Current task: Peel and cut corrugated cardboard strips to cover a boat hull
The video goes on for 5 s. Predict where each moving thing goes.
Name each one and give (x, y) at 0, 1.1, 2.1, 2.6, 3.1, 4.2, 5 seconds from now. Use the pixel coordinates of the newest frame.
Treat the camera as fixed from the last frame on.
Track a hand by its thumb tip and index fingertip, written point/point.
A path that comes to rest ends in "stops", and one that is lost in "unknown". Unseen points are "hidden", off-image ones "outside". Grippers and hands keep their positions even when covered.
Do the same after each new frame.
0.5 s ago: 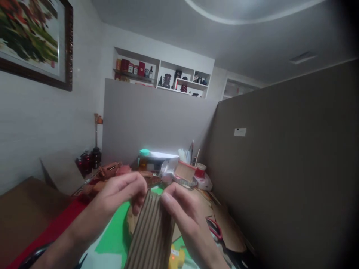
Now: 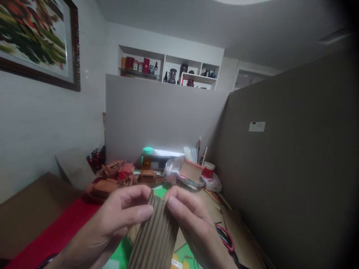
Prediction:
corrugated cardboard strip: (154, 241) (167, 215) (159, 199) (156, 185) (160, 182) (157, 205) (146, 214)
left hand: (158, 205)/(158, 207) (155, 214)/(159, 210) (141, 173)/(139, 180) (129, 170)/(131, 174) (149, 179)/(148, 179) (160, 208)/(164, 182) (155, 187)/(156, 183)
right hand: (169, 196)/(170, 216) (196, 179)/(194, 192) (191, 177)/(183, 187) (177, 193)/(166, 193) (172, 189)/(174, 210) (174, 195)/(170, 179) (151, 215)/(151, 221)

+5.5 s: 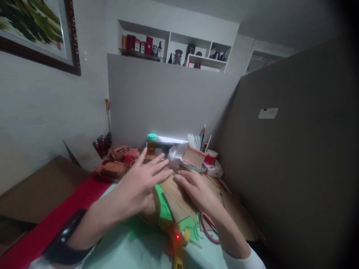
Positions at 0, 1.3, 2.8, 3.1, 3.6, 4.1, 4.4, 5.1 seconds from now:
corrugated cardboard strip: (168, 185) (158, 181) (156, 174) (158, 181) (164, 189) (150, 186) (148, 188) (145, 192)
cardboard boat hull: (150, 211) (150, 211) (150, 211) (150, 211) (150, 211) (150, 211) (150, 211) (140, 207)
left hand: (153, 183)/(175, 167) (153, 187)/(154, 176) (161, 182)/(161, 171) (159, 182)/(166, 174) (163, 191)/(170, 181) (147, 181)/(150, 176) (150, 187)/(152, 183) (142, 188)/(142, 180)
right hand: (175, 174)/(179, 188) (165, 182)/(163, 180) (151, 172)/(153, 164) (170, 176)/(160, 165) (165, 187)/(167, 183) (155, 189)/(156, 176) (160, 197)/(153, 180) (140, 204)/(146, 181)

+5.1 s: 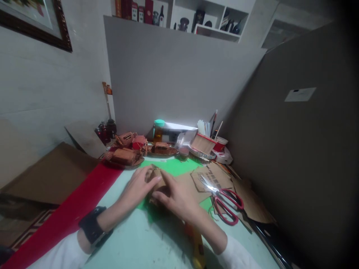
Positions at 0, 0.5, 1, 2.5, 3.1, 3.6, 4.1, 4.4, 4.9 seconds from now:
corrugated cardboard strip: (159, 180) (157, 181) (167, 199) (169, 197) (165, 202) (168, 201) (172, 207) (166, 209) (166, 209)
cardboard boat hull: (157, 194) (155, 188) (164, 195) (167, 192) (161, 198) (164, 214) (167, 222) (163, 219) (163, 220)
left hand: (155, 176)/(154, 168) (157, 177)/(147, 161) (152, 185)/(167, 181) (157, 192)/(162, 178) (162, 201)/(162, 190) (158, 194)/(161, 184) (161, 198)/(164, 189) (161, 201)/(157, 188) (162, 199)/(161, 190)
right hand: (157, 192)/(160, 169) (157, 197)/(163, 169) (169, 215)/(179, 178) (174, 216)/(185, 182) (152, 234)/(167, 189) (175, 211)/(167, 189) (179, 214)/(171, 198) (177, 222)/(169, 202) (175, 226)/(170, 193)

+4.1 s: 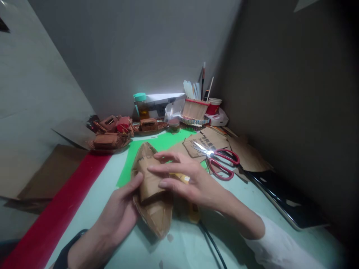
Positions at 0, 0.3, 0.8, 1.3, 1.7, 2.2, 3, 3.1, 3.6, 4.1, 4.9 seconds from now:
corrugated cardboard strip: (151, 178) (150, 181) (149, 182) (148, 170) (142, 176) (138, 179) (140, 178) (144, 181) (175, 171) (174, 171) (143, 196)
cardboard boat hull: (152, 193) (149, 191) (147, 192) (151, 188) (145, 194) (142, 197) (143, 197) (145, 198) (148, 181) (140, 182) hidden
left hand: (144, 172)/(150, 163) (144, 175)/(144, 164) (144, 173)/(147, 164) (135, 163)/(146, 158) (135, 163)/(153, 163) (139, 166)/(158, 167) (139, 166)/(155, 166) (138, 165)/(152, 162) (136, 161)/(140, 156) (134, 161)/(128, 152) (133, 166)/(138, 166)
right hand: (161, 183)/(148, 169) (158, 191)/(146, 174) (157, 195)/(149, 164) (163, 183)/(156, 156) (155, 194)/(149, 158) (149, 204)/(141, 165) (156, 193)/(155, 153) (153, 203)/(149, 159) (175, 157)/(168, 161) (170, 160)/(162, 169) (141, 223)/(133, 209)

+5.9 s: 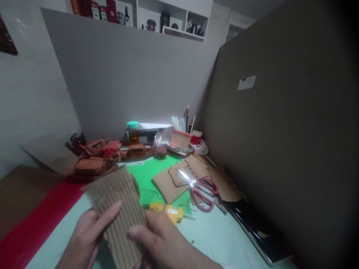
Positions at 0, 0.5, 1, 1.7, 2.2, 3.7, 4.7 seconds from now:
corrugated cardboard strip: (121, 220) (110, 235) (110, 240) (111, 248) (116, 252) (121, 262) (124, 267)
red-handled scissors: (196, 187) (194, 186) (206, 175) (168, 220) (167, 223) (164, 231) (164, 239)
right hand: (128, 229)/(131, 240) (199, 190)/(196, 186) (201, 179)/(200, 169) (171, 246)/(163, 225) (167, 239)/(159, 231) (156, 266)/(166, 250) (151, 253)/(154, 221)

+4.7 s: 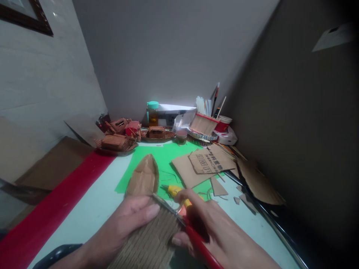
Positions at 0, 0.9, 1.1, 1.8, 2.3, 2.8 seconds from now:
corrugated cardboard strip: (147, 245) outside outside (157, 196) (171, 193) (161, 260)
red-handled scissors: (186, 226) (185, 233) (223, 248) (238, 245) (223, 165) (199, 210)
left hand: (164, 202)/(174, 214) (167, 216)/(174, 234) (165, 215)/(169, 233) (141, 183)/(139, 170) (154, 207)/(161, 201) (173, 225)/(183, 223)
right hand: (173, 237)/(174, 204) (166, 246)/(182, 245) (195, 253)/(201, 246) outside/(214, 224) (212, 170)/(211, 162) (182, 230)/(190, 199)

